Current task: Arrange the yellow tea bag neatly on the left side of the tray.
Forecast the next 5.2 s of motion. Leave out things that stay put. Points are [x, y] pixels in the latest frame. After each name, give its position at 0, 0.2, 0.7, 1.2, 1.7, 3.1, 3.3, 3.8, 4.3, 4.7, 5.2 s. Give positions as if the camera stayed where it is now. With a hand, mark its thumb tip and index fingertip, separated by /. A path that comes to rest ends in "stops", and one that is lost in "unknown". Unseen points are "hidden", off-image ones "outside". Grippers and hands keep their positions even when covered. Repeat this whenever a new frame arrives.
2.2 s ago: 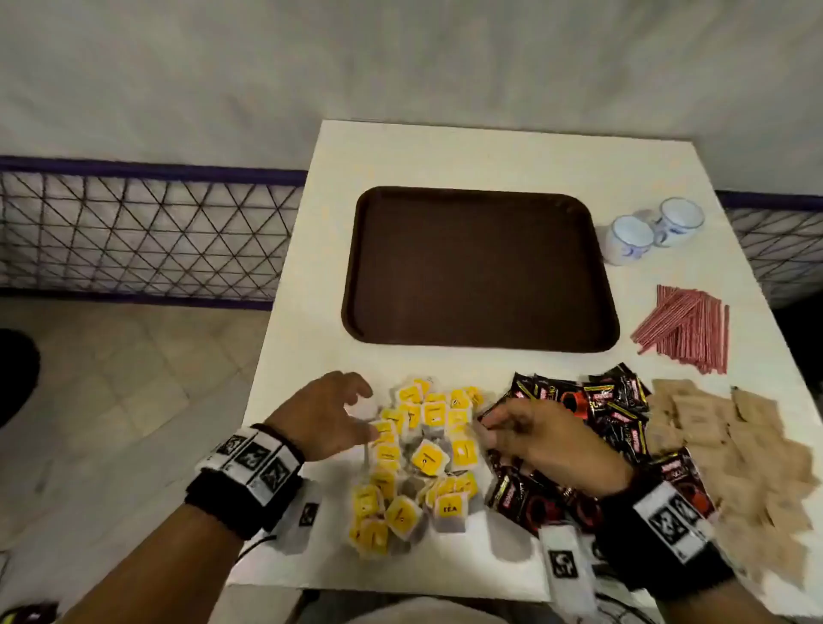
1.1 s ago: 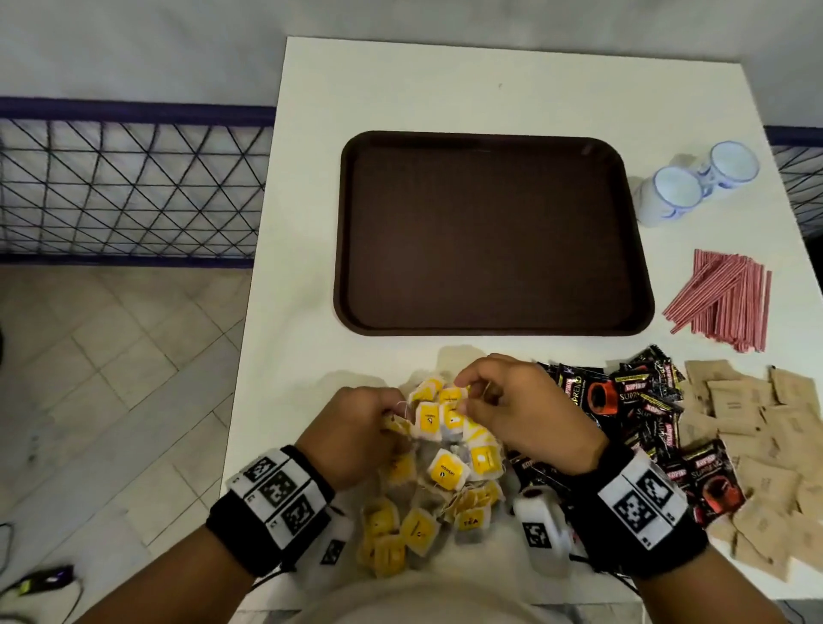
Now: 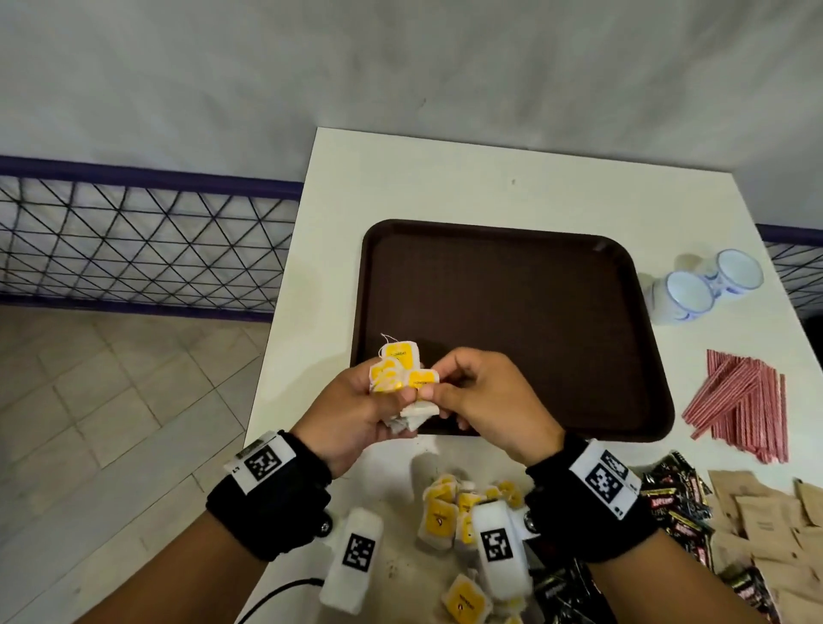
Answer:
first bunch of yellow tea bags: [399, 380] [388, 362] [391, 363] [393, 369] [388, 364] [346, 306] [347, 306] [350, 307] [346, 292] [339, 299] [341, 300]
yellow tea bag: [422, 381] [425, 348] [401, 252] [385, 231] [386, 230] [381, 216] stops
yellow tea bag: hidden hidden hidden hidden hidden [387, 248] [384, 243] [381, 238] [371, 221] stops
yellow tea bag: hidden hidden hidden hidden hidden hidden hidden [353, 316] [370, 298] [386, 257] [381, 252]
left hand: [411, 393]/[419, 375] [401, 372]/[412, 356] [406, 370]/[409, 366] [405, 377]/[412, 362] [401, 369]/[407, 358] [358, 315]/[366, 301] [356, 319]/[368, 302] [345, 329]/[368, 303] [363, 298]/[369, 285] [350, 298]/[360, 294] [352, 301]/[361, 293]
right hand: [421, 387]/[429, 383] [428, 345]/[436, 343] [412, 253]/[411, 247] [394, 234]/[396, 230] [395, 224]/[404, 213] [402, 252]/[402, 246] [397, 245]/[399, 242] [394, 241]/[400, 236] [370, 296]/[376, 291] [397, 255]/[398, 249] [390, 249]/[393, 244]

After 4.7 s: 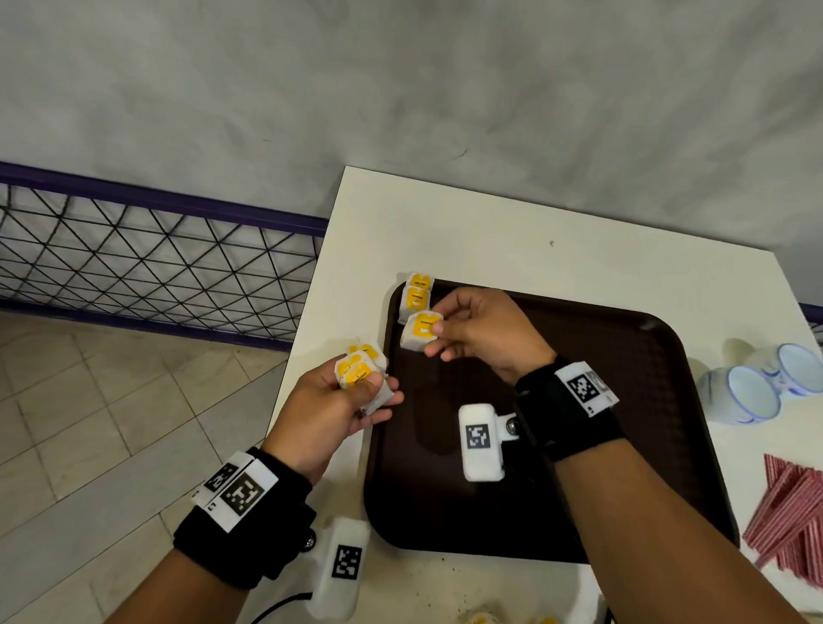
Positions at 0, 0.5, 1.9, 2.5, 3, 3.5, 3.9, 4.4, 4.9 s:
first bunch of yellow tea bags: [363, 374] [365, 375] [366, 373] [385, 378] hidden hidden hidden hidden hidden
yellow tea bag: [420, 329] [412, 318] [413, 307] stops
yellow tea bag: hidden hidden [361, 372] [385, 375] [426, 348] [409, 336] stops
yellow tea bag: hidden hidden hidden hidden [371, 367] [381, 392] [402, 385] [408, 365] [405, 356]
left hand: [376, 375]/[386, 369] [378, 378]/[389, 369] [376, 375]/[391, 370] [384, 392]/[403, 373] [374, 370]/[389, 367] [382, 376]/[400, 384] [400, 361]/[419, 375] [381, 387]/[390, 390] [423, 549]/[422, 539]
right hand: [432, 326]/[434, 320] [421, 313]/[425, 309] [414, 335]/[423, 330] [400, 350]/[403, 329] [430, 344]/[437, 339] [412, 334]/[427, 331] [406, 382]/[404, 368] [414, 358]/[419, 355] [435, 356]/[451, 357]

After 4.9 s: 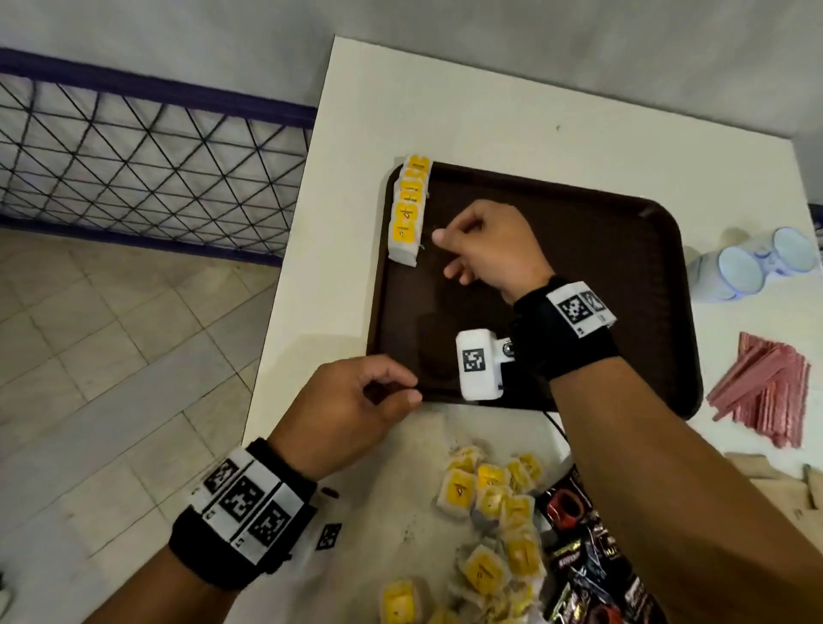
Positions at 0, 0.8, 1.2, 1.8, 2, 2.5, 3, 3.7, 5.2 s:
second bunch of yellow tea bags: [495, 508] [507, 498] [478, 455] [445, 378] [436, 376] [411, 371] [408, 371] [398, 366] [381, 332]
yellow tea bag: hidden hidden hidden [477, 352] [463, 333] [442, 290] [418, 277] [401, 260] [399, 248]
yellow tea bag: hidden hidden hidden hidden [415, 423] [402, 421] stops
left hand: [420, 394]/[420, 388] [523, 546]/[521, 481] [499, 484]/[500, 462] [456, 380]/[456, 359] [441, 375]/[439, 347] [407, 365]/[410, 340] [404, 367]/[405, 343] [397, 363]/[398, 338] [388, 322]/[401, 295]
right hand: [433, 234]/[449, 236] [537, 360]/[544, 363] [524, 403]/[526, 394] [469, 341]/[468, 338] [461, 322]/[463, 317] [443, 286]/[449, 284] [421, 271]/[423, 266] [403, 258]/[417, 244] [424, 298]/[429, 291]

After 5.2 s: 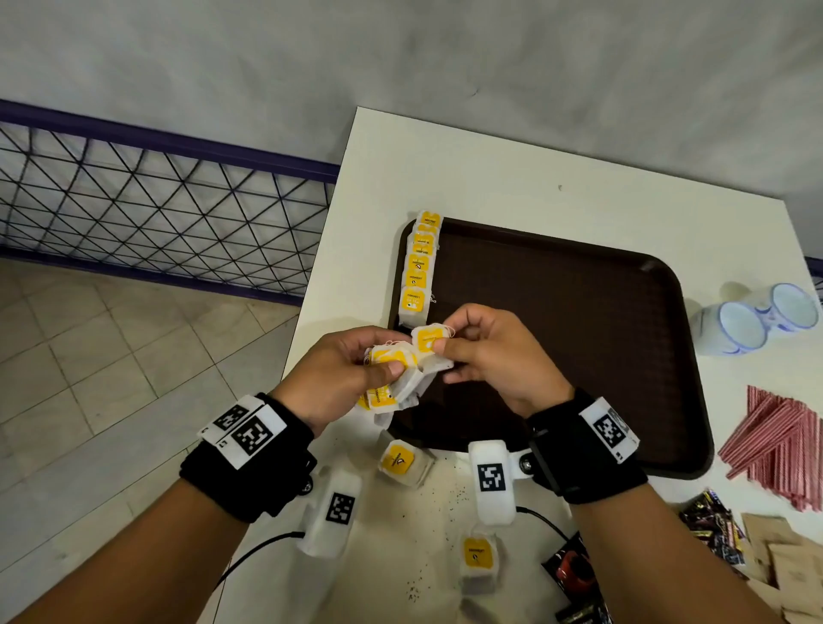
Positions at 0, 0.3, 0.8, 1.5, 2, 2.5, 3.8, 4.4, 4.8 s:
second bunch of yellow tea bags: [391, 376] [383, 384] [381, 386] [370, 382] [344, 410] [352, 396] [383, 361] [372, 364] [379, 374]
yellow tea bag: [432, 345] [432, 331] [409, 318] stops
yellow tea bag: [405, 462] [405, 462] [405, 462] [405, 462] [401, 462] [419, 355] hidden hidden hidden
yellow tea bag: hidden hidden hidden hidden hidden hidden [393, 340] [416, 350] [416, 353]
left hand: [398, 367]/[412, 343] [384, 374]/[398, 350] [384, 377]/[397, 353] [372, 375]/[383, 351] [346, 401]/[355, 377] [355, 389]/[363, 366] [400, 353]/[403, 330] [385, 364]/[394, 334] [400, 367]/[403, 347]
right hand: [434, 346]/[439, 339] [434, 334]/[442, 326] [415, 324]/[427, 317] [431, 354]/[444, 353] [401, 465]/[386, 455] [423, 354]/[426, 347] [395, 356]/[405, 333] [413, 344]/[414, 334] [410, 343]/[413, 338]

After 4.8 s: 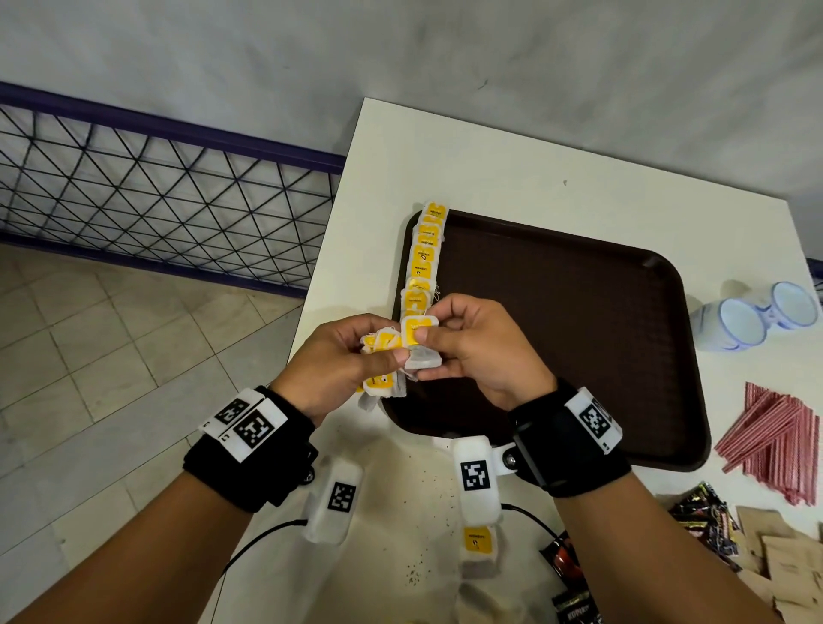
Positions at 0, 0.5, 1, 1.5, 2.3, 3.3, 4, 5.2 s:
second bunch of yellow tea bags: [383, 362] [364, 367] [368, 369] [371, 365] [359, 358] [353, 357] [370, 372] [349, 389]
yellow tea bag: [420, 341] [443, 331] [411, 343] [412, 336] hidden [411, 325] stops
yellow tea bag: hidden [383, 361] [387, 365] [390, 361] [408, 343] [412, 356] hidden [409, 340]
yellow tea bag: hidden hidden hidden hidden hidden [370, 342] [400, 353] [406, 369]
left hand: [405, 354]/[408, 335] [377, 356]/[378, 345] [381, 361]/[382, 347] [384, 358]/[386, 345] [384, 345]/[386, 333] [361, 340]/[366, 342] [394, 352]/[398, 350] [362, 340]/[376, 360]
right hand: [416, 331]/[418, 326] [445, 328]/[451, 323] [414, 344]/[422, 335] [417, 327]/[429, 322] [415, 352]/[426, 343] [418, 356]/[425, 350] [403, 357]/[408, 345] [413, 365]/[430, 368]

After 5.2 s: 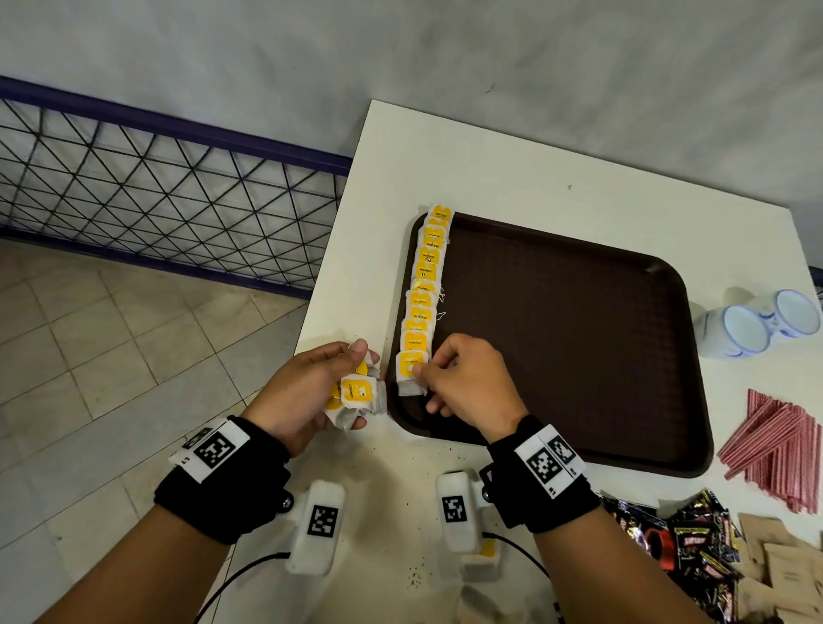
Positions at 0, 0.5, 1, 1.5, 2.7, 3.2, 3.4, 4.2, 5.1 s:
second bunch of yellow tea bags: [354, 390] [354, 387] [358, 376] [364, 369] [358, 378] [365, 374] [382, 372] [380, 372] [372, 371]
yellow tea bag: [359, 391] [359, 390] [365, 384] [394, 377] [416, 388] stops
yellow tea bag: hidden hidden [363, 352] [373, 344] [368, 350] [373, 346] [391, 345] [475, 253] [466, 219]
left hand: [367, 340]/[381, 361] [366, 339]/[380, 360] [356, 324]/[386, 351] [372, 345]/[390, 347] [364, 346]/[385, 350] [364, 328]/[391, 349] [404, 365]/[410, 352] [398, 365]/[411, 337] [389, 357]/[399, 334]
right hand: [417, 367]/[434, 370] [425, 373]/[432, 378] [407, 360]/[415, 345] [390, 383]/[404, 374] [415, 389]/[429, 381] [411, 378]/[435, 381] [421, 340]/[424, 329] [484, 246]/[489, 243] [476, 215]/[477, 211]

